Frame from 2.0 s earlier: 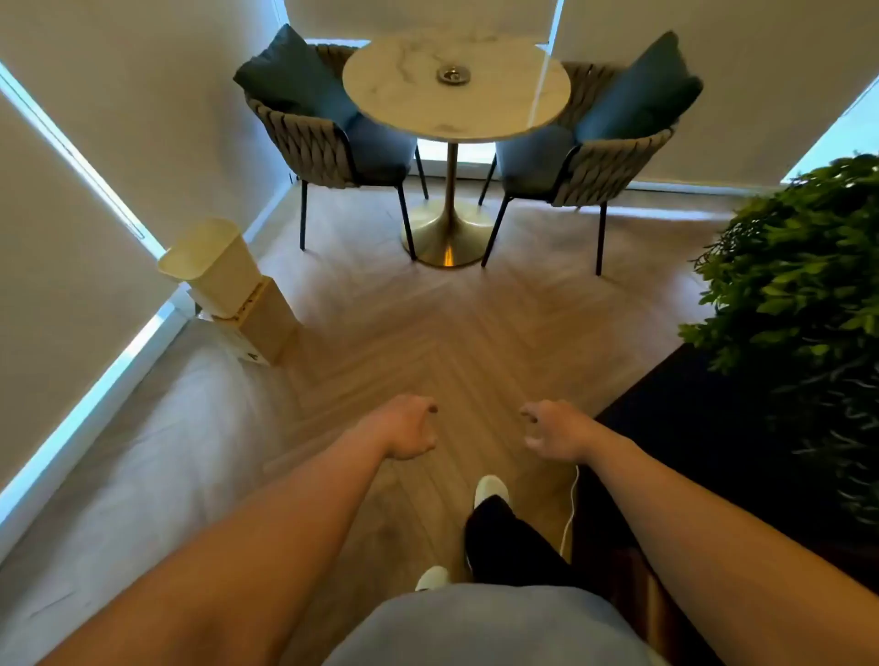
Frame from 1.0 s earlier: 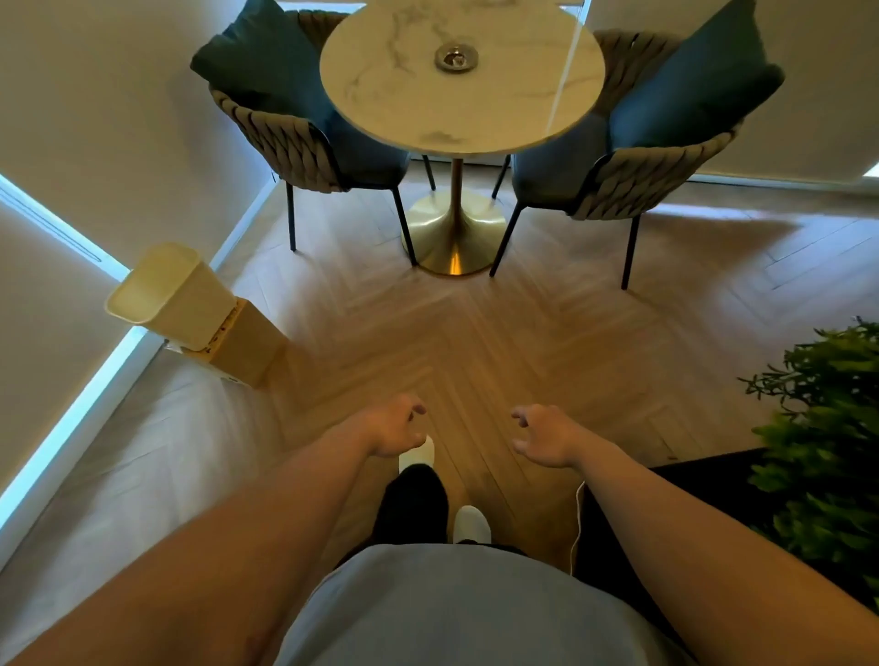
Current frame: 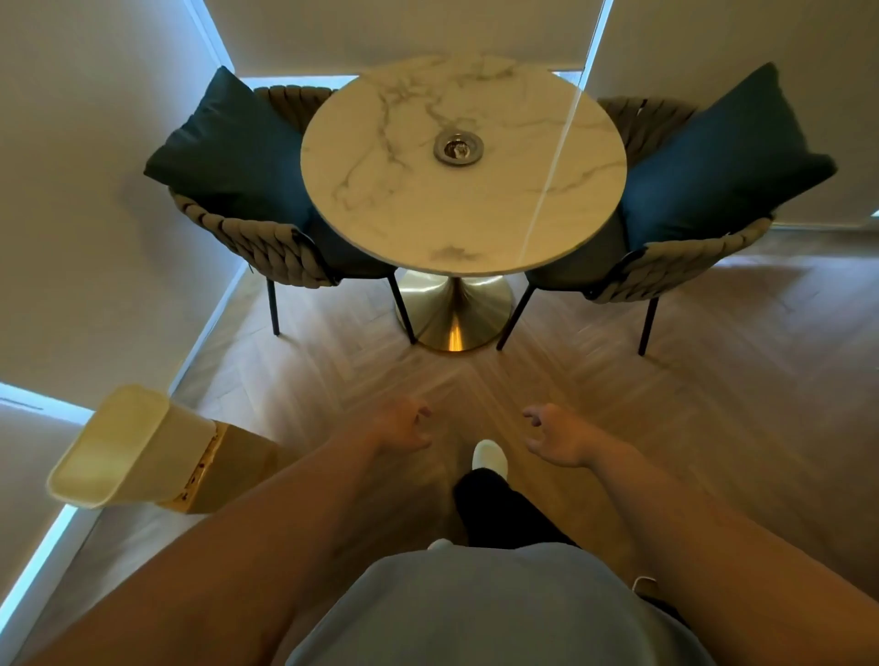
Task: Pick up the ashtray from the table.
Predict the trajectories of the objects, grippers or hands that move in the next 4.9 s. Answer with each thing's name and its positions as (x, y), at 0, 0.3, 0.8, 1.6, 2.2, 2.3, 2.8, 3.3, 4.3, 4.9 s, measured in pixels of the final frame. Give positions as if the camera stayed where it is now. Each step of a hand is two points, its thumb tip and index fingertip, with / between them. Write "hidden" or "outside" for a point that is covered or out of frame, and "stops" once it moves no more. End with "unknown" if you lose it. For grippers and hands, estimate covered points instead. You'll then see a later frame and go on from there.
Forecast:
left hand: (429, 440)/(427, 411) (441, 364)/(437, 346) (453, 292)/(446, 282) (432, 194)/(430, 190) (436, 162)/(430, 150) (434, 159)/(429, 146) (435, 151)/(427, 133) (453, 163)/(438, 129) (458, 162)/(440, 133) (457, 144)/(443, 124)
right hand: (523, 442)/(523, 408) (530, 373)/(527, 347) (526, 298)/(524, 284) (492, 199)/(495, 191) (499, 151)/(498, 145) (497, 147)/(496, 140) (478, 150)/(483, 138) (469, 164)/(478, 125) (469, 166)/(478, 128) (466, 152)/(479, 115)

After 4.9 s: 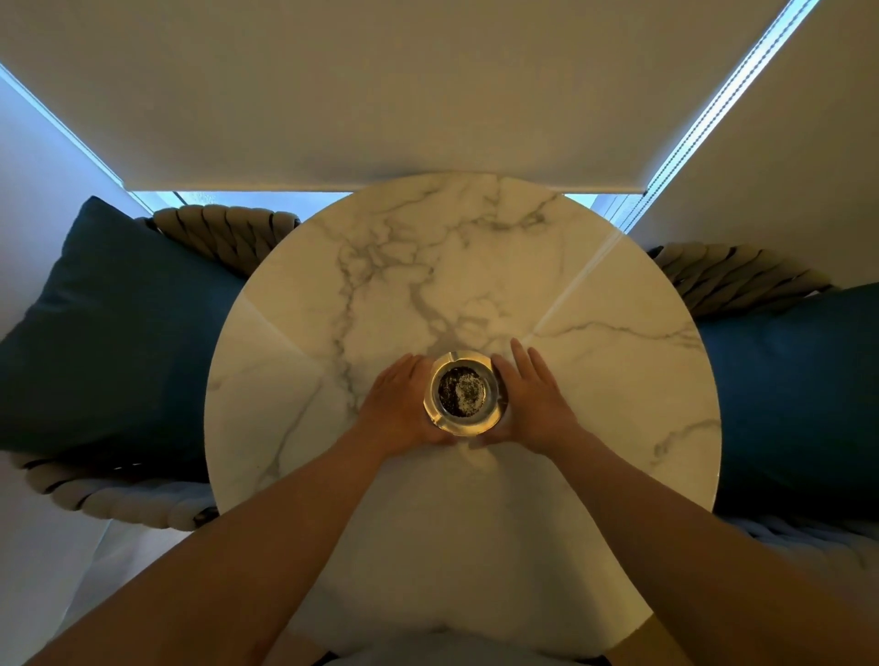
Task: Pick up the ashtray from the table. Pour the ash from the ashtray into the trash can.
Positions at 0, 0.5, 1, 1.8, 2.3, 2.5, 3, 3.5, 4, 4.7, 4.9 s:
round metal ashtray: (464, 393) (462, 456) (437, 503) (457, 593) outside outside outside outside outside outside outside
left hand: (459, 438)/(436, 371) (456, 521)/(423, 401) (426, 576)/(403, 437) outside/(424, 555) outside outside outside outside outside outside outside
right hand: (474, 443)/(496, 352) (474, 521)/(502, 399) (443, 583)/(485, 446) outside/(506, 531) outside outside outside outside outside outside outside

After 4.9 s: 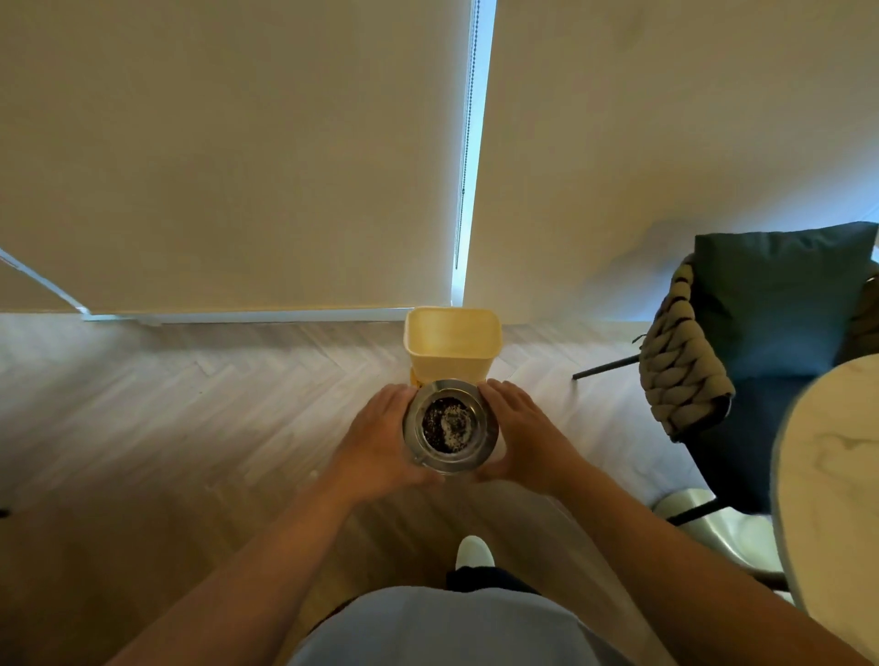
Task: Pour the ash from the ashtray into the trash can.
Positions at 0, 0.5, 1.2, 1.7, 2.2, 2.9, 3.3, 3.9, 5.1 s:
round metal ashtray: (450, 426) (448, 343) (446, 297) (454, 317) (457, 331) (470, 328) (468, 317) (465, 326) (468, 316)
left hand: (452, 479)/(430, 393) (448, 378)/(431, 313) (438, 326)/(428, 275) (447, 343)/(440, 297) (445, 351)/(448, 306) (444, 346)/(430, 298) (444, 350)/(427, 302) (443, 350)/(426, 302) (446, 337)/(427, 300)
right hand: (461, 478)/(476, 382) (454, 382)/(475, 309) (450, 328)/(466, 275) (474, 304)/(469, 307) (478, 322)/(475, 325) (490, 326)/(488, 324) (485, 319)/(484, 317) (478, 339)/(479, 336) (482, 323)/(482, 318)

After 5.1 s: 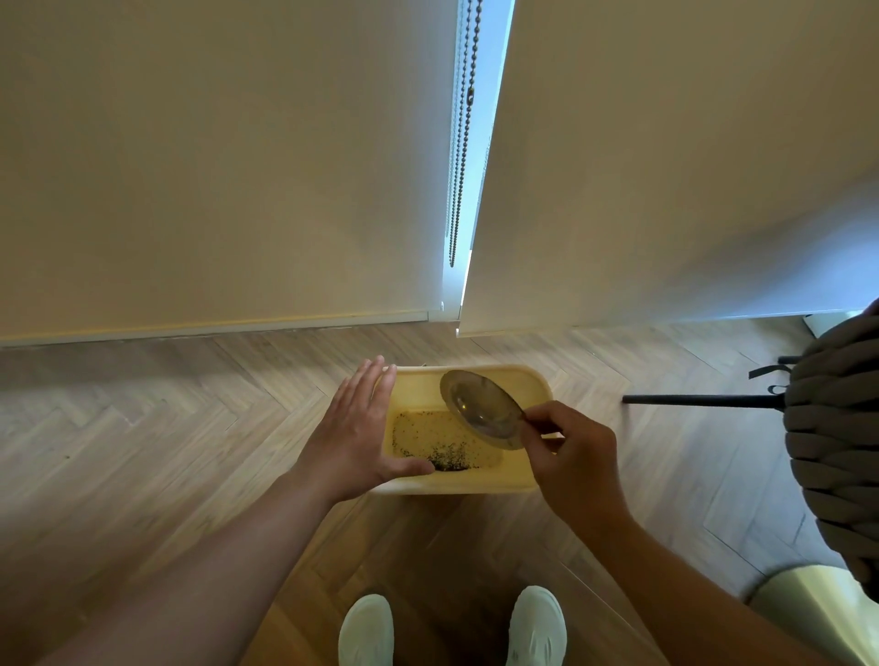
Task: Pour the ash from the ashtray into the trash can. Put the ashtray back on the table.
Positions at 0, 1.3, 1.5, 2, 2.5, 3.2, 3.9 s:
round metal ashtray: (483, 408) (461, 429) (460, 431) (465, 437) (446, 493) outside hidden
left hand: (436, 466)/(391, 360) (438, 486)/(425, 374) (446, 492)/(428, 381) (460, 505)/(436, 389) (436, 620)/(399, 420) outside/(327, 627) unknown
right hand: (518, 428)/(517, 417) (508, 424)/(501, 388) (479, 435)/(489, 387) (461, 508)/(488, 383) (444, 604)/(501, 411) outside/(514, 605) unknown

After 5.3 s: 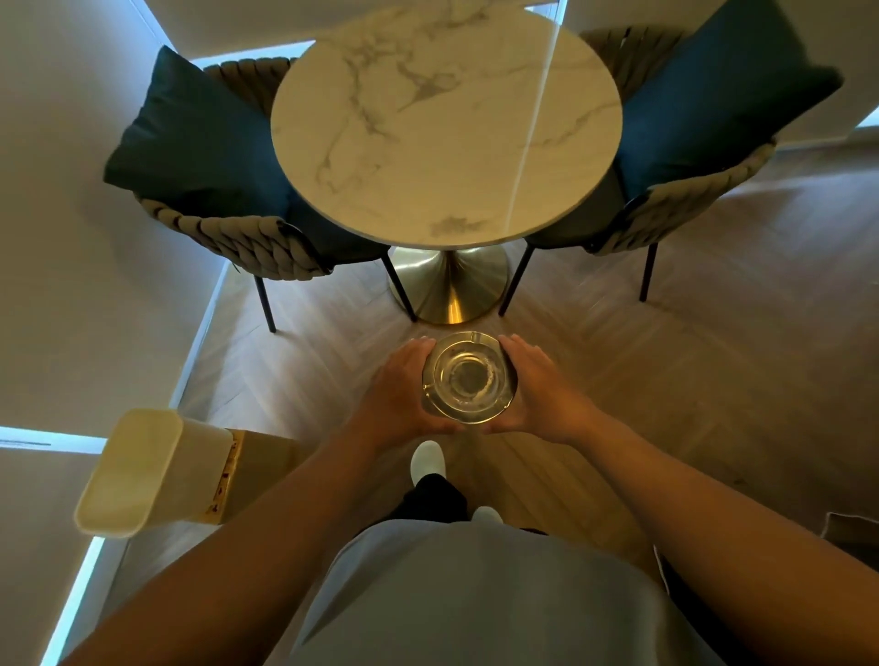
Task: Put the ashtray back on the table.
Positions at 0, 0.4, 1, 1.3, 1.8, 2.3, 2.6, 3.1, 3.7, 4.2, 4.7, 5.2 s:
round metal ashtray: (470, 378) (439, 299) (443, 210) (463, 164) (463, 120) (444, 95) (446, 100) (444, 109) (440, 104) stops
left hand: (469, 425)/(442, 340) (440, 335)/(423, 272) (442, 248)/(429, 189) (466, 194)/(445, 149) (462, 155)/(444, 105) (441, 124)/(432, 85) (448, 125)/(429, 94) (441, 135)/(419, 98) (432, 129)/(414, 97) (435, 125)/(418, 96) stops
right hand: (474, 427)/(483, 342) (440, 344)/(459, 269) (442, 247)/(456, 188) (465, 200)/(477, 148) (469, 154)/(479, 101) (450, 126)/(466, 82) (453, 129)/(466, 89) (455, 134)/(461, 85) (456, 118)/(466, 89) (461, 125)/(469, 93) (469, 118)/(470, 92) (458, 119)/(468, 92)

